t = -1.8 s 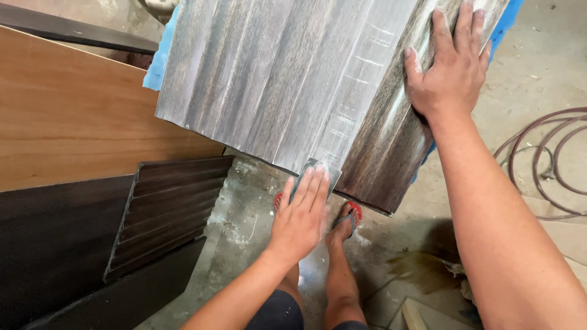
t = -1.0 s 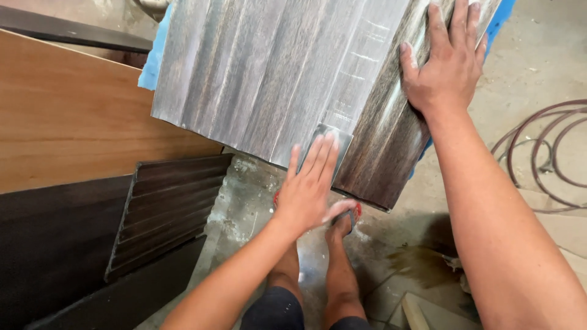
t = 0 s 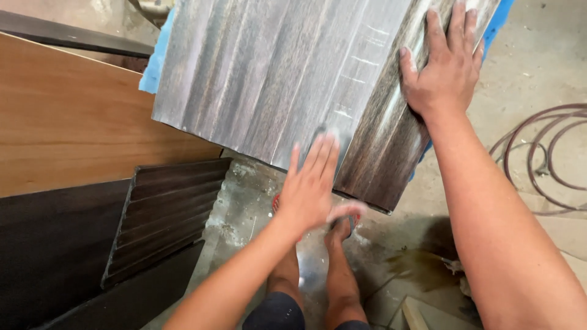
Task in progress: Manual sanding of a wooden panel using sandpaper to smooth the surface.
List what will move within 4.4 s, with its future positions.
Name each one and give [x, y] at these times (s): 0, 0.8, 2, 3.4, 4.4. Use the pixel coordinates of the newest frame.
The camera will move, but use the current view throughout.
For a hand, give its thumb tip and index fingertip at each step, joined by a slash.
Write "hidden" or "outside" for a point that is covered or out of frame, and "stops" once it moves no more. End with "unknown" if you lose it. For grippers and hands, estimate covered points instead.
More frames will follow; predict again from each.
folded gray sandpaper: [327, 147] [332, 138] [319, 160] [304, 239] [318, 221]
left hand: [365, 212]/[336, 142] [368, 202]/[341, 133] [360, 228]/[331, 157] [292, 263]/[303, 240] [249, 217]/[255, 215]
right hand: [403, 49]/[431, 11] [404, 46]/[434, 7] [405, 48]/[433, 6] [407, 44]/[440, 3] [302, 233]/[318, 206]

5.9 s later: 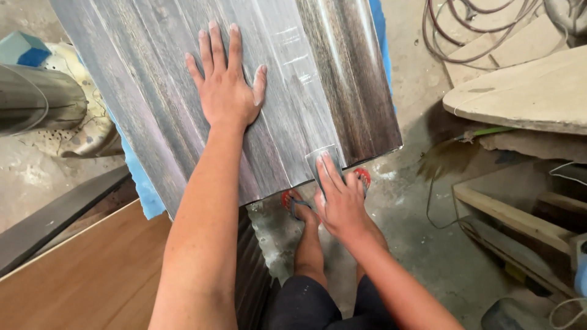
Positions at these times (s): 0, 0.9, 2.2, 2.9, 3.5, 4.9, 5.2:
folded gray sandpaper: [326, 166] [330, 165] [339, 175] [338, 169] [339, 173] [396, 247] [362, 210]
left hand: [263, 66]/[234, 26] [262, 65]/[233, 24] [262, 64]/[235, 25] [264, 62]/[235, 23] [265, 64]/[236, 25] [394, 248]/[396, 212] [375, 223]/[353, 191]
right hand: [320, 193]/[318, 162] [325, 191]/[323, 160] [335, 200]/[332, 167] [334, 196]/[333, 164] [336, 202]/[334, 167] [406, 243]/[395, 244] [389, 130]/[376, 115]

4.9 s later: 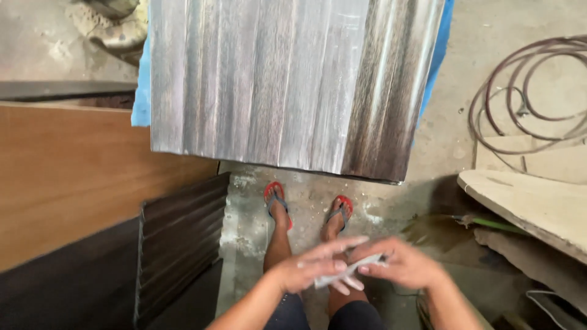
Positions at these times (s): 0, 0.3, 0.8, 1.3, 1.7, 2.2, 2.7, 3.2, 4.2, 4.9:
folded gray sandpaper: [347, 270] [332, 215] [326, 176] [330, 175] [327, 180] [323, 179] [326, 175] [320, 182] [326, 186] [326, 164]
left hand: [344, 269]/[364, 239] [338, 234]/[333, 192] [339, 197]/[329, 168] [347, 196]/[331, 165] [343, 198]/[329, 168] [338, 199]/[325, 169] [337, 197]/[330, 165] [333, 202]/[322, 172] [340, 208]/[331, 178] [338, 194]/[340, 158]
right hand: [359, 271]/[347, 268] [397, 152]/[392, 133] [360, 73]/[378, 38] stops

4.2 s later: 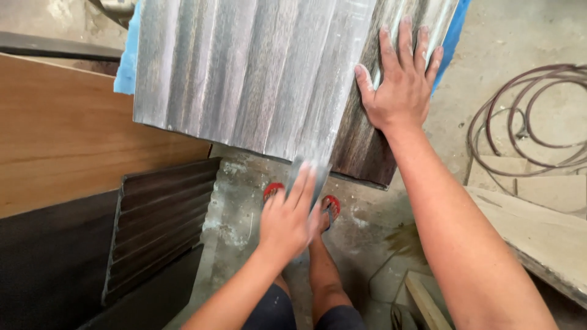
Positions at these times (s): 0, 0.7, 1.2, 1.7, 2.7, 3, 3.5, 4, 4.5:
folded gray sandpaper: [307, 180] [311, 157] [314, 150] [316, 159] [318, 137] [340, 55] [356, 3] outside outside
left hand: [319, 203]/[313, 171] [320, 189]/[325, 152] [347, 191]/[327, 141] [345, 202]/[324, 148] [359, 196]/[328, 131] [388, 119]/[352, 50] [400, 59]/outside outside outside
right hand: [357, 66]/[383, 28] [356, 66]/[381, 27] [356, 66]/[382, 27] [356, 65]/[384, 26] [379, 59]/[384, 28] [378, 59]/[386, 29] [376, 64]/[383, 29] [381, 56]/[391, 24] [379, 63]/[385, 29]

